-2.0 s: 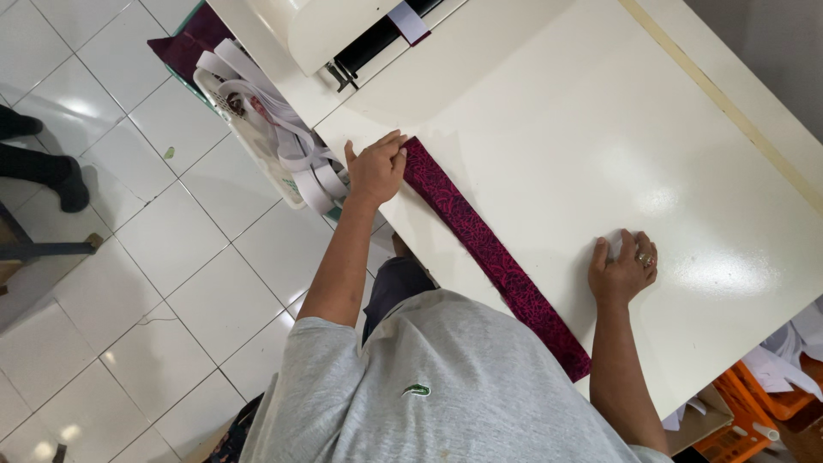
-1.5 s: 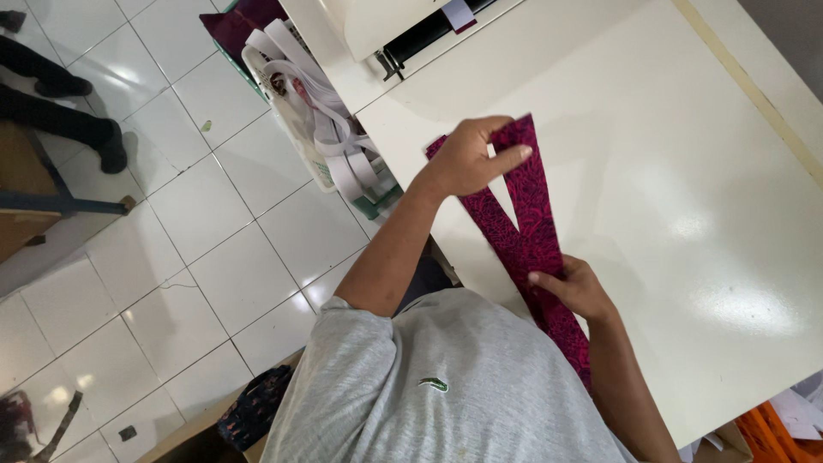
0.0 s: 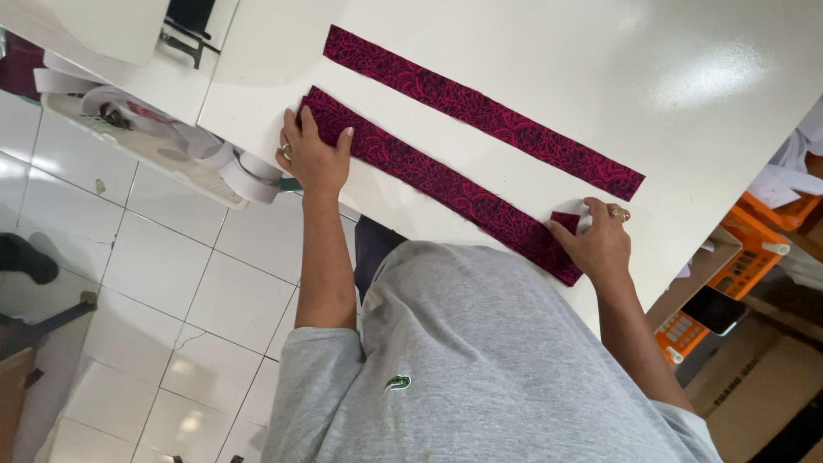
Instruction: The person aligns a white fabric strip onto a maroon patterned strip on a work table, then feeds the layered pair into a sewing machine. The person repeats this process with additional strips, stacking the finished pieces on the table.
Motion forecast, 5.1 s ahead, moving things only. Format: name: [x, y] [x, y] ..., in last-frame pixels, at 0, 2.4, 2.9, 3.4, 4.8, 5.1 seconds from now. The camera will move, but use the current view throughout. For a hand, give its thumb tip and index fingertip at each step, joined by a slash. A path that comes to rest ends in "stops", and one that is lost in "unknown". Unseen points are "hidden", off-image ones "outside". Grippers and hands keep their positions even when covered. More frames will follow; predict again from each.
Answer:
white fabric strip: hidden [235, 178] [206, 171] [206, 214] [498, 130] [492, 137]
left hand: [352, 134]/[307, 106] [259, 184]/[261, 190] [239, 189]/[251, 194] [220, 208]/[215, 185] [372, 65]/[355, 66] [366, 66]/[347, 69]

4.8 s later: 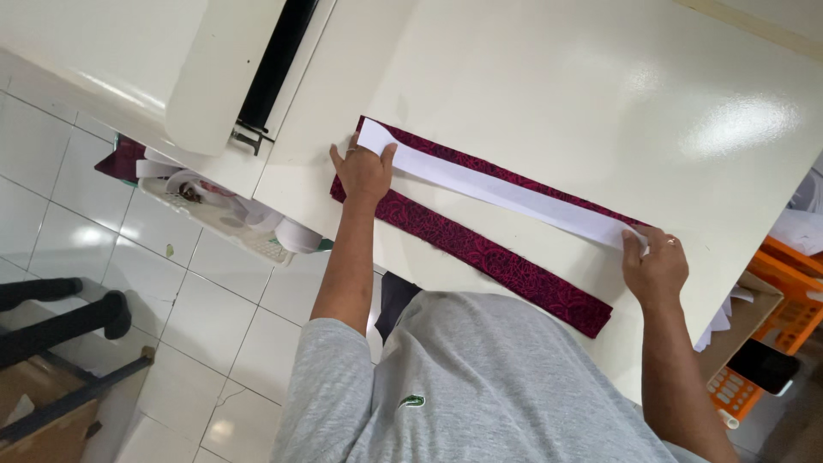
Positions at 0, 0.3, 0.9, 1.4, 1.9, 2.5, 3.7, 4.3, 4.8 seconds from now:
maroon patterned fabric strip: [504, 174] [504, 174] [505, 175] [502, 176] [499, 174] [502, 180] [492, 179] [489, 178] [480, 161]
white fabric strip: [502, 192] [497, 198] [505, 184] [502, 181] [499, 179] [503, 184] [495, 180] [494, 180] [482, 163]
left hand: [390, 145]/[377, 146] [385, 146]/[371, 149] [366, 127]/[360, 130] [367, 130]/[355, 134] [366, 132]/[352, 132] [408, 143]/[370, 128] [416, 145]/[378, 124] [421, 146]/[378, 122] [408, 128]/[365, 106]
right hand: [626, 234]/[636, 236] [626, 240]/[634, 238] [635, 232]/[636, 236] [631, 228]/[636, 241] [630, 227]/[637, 240] [634, 236]/[642, 241] [626, 237]/[642, 233] [626, 240]/[648, 238] [657, 249]/[664, 252]

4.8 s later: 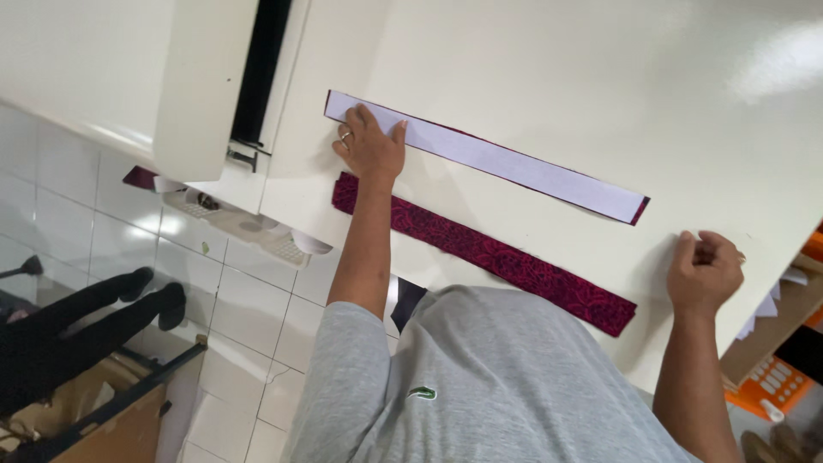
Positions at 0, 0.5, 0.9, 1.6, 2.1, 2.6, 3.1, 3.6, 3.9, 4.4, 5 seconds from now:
maroon patterned fabric strip: [486, 152] [429, 108] [404, 96] [379, 84] [351, 73] [347, 71] [347, 87] [341, 74] [335, 66] [329, 63] [327, 63]
white fabric strip: [486, 157] [429, 112] [404, 100] [379, 87] [352, 77] [349, 76] [344, 74] [340, 71] [335, 70] [329, 67] [327, 66]
left hand: [403, 127]/[356, 108] [344, 80]/[302, 67] [320, 66]/[283, 56] [348, 85]/[324, 75] [364, 122]/[366, 124] [352, 104]/[364, 105] [334, 74]/[336, 76] [328, 74]/[328, 73] [330, 73]/[317, 76] [328, 68]/[312, 77] [373, 90]/[333, 76]
right hand: [688, 239]/[697, 241] [690, 247]/[696, 251] [693, 247]/[696, 252] [611, 181]/[613, 187] [469, 119]/[485, 100] [452, 111]/[463, 100] [444, 112]/[462, 99] [445, 110]/[455, 100] [439, 107]/[450, 98] [430, 99]/[440, 92] [418, 99]/[429, 92]

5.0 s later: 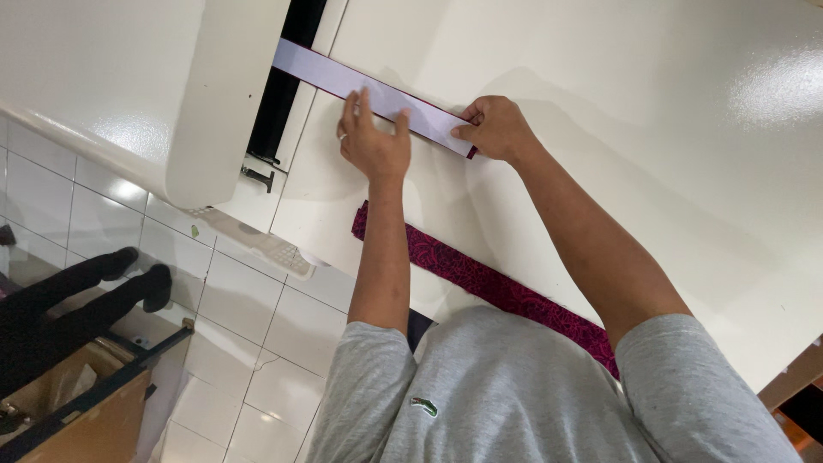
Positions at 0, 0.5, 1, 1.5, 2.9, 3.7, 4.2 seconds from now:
maroon patterned fabric strip: [360, 87] [360, 87] [355, 83] [351, 80] [339, 75] [323, 67] [323, 67]
white fabric strip: [360, 90] [359, 87] [355, 82] [351, 80] [339, 73] [318, 60] [318, 60]
left hand: [405, 116]/[362, 97] [438, 129]/[402, 105] [447, 135]/[420, 109] [467, 146]/[431, 114] [443, 127]/[399, 99] [401, 162]/[370, 145] [377, 224]/[362, 225]
right hand: [456, 134]/[467, 124] [456, 128]/[477, 117] [568, 179]/[586, 170] [708, 260]/[717, 263] stops

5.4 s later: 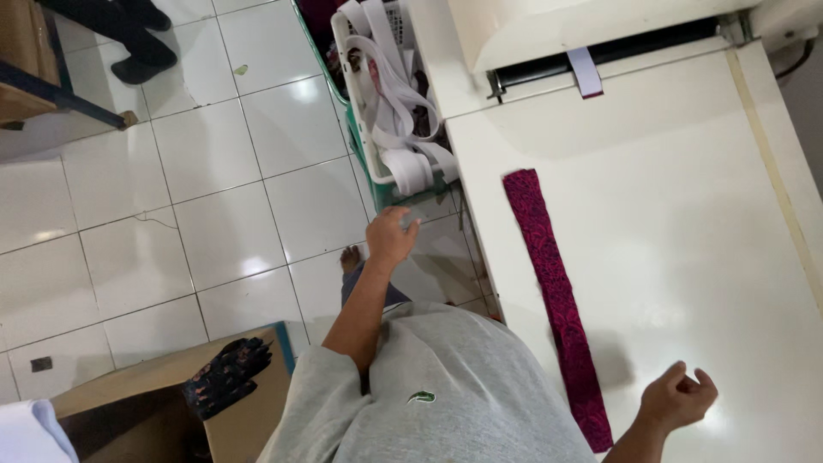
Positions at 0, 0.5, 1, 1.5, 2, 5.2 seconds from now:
left hand: [418, 222]/[407, 212] [261, 208]/[252, 206] [188, 129]/[182, 140] outside/[127, 13] outside outside
right hand: [678, 360]/[695, 368] [412, 156]/[422, 148] [326, 31]/[336, 28] outside outside unknown

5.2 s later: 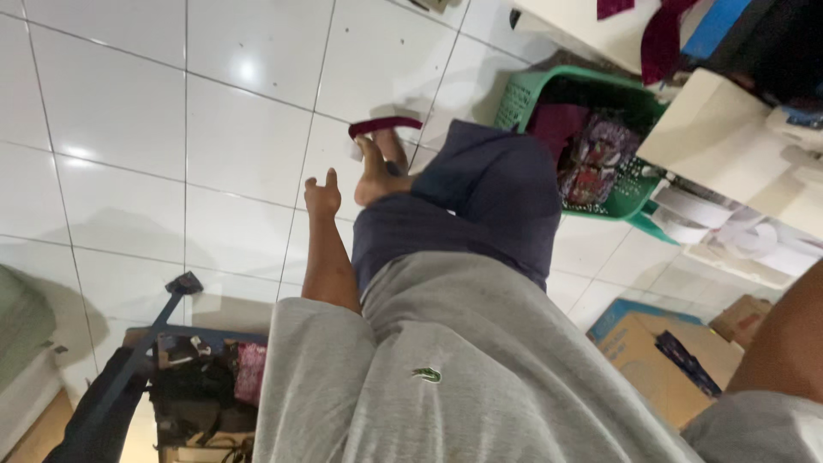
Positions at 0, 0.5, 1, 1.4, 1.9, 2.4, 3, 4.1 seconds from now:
fused white and maroon strip: [382, 125] [356, 98] [368, 109] [484, 81] outside outside outside outside
tangled pile of white and maroon strips: [658, 26] [658, 26] [658, 26] [658, 26] outside outside outside outside
left hand: [333, 163]/[313, 176] [351, 111]/[356, 120] [383, 112]/[370, 92] [455, 120]/[467, 63] outside outside outside outside

